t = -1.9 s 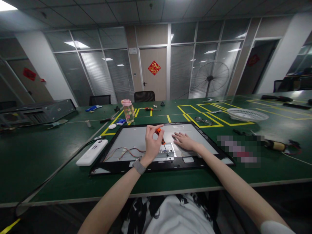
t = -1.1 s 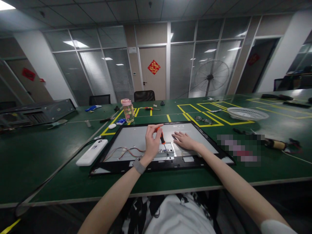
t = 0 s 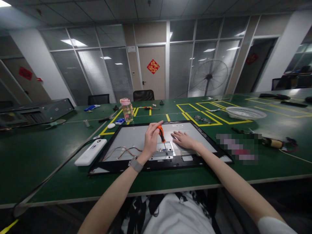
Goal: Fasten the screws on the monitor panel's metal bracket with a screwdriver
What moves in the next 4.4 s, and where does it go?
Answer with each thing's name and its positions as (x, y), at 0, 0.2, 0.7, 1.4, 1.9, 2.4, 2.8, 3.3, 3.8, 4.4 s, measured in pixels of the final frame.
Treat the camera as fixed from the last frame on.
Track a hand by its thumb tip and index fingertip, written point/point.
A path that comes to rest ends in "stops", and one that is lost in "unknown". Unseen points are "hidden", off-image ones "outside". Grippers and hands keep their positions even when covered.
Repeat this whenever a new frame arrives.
orange and black screwdriver: (163, 138) (163, 138) (163, 138) (163, 138) (163, 138) (164, 139) (165, 140) (169, 141) (164, 139) (164, 139)
left hand: (159, 128)/(164, 122) (162, 129)/(165, 123) (161, 128)/(165, 123) (162, 129)/(164, 123) (160, 128)/(164, 122) (163, 131)/(165, 124) (164, 134)/(167, 126) (167, 139)/(174, 130) (165, 131)/(168, 125) (163, 130)/(166, 124)

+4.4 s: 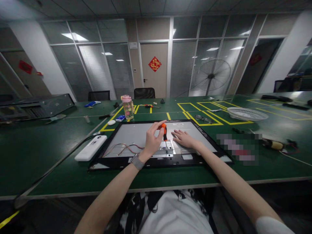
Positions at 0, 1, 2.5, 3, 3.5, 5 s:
left hand: (164, 128)/(168, 122) (164, 128)/(167, 120) (165, 129)/(168, 121) (168, 131)/(170, 125) (168, 135)/(172, 125) (167, 131)/(169, 122)

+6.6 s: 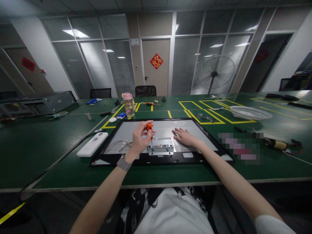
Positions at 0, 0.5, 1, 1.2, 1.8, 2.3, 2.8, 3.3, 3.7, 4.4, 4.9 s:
left hand: (152, 130)/(153, 123) (149, 124)/(150, 121) (148, 125)/(149, 121) (144, 125)/(149, 120) (148, 125)/(149, 120) (149, 125)/(150, 121) (149, 126)/(150, 123) (152, 127)/(150, 125) (151, 126)/(151, 122) (147, 124)/(151, 119) (147, 124)/(151, 120)

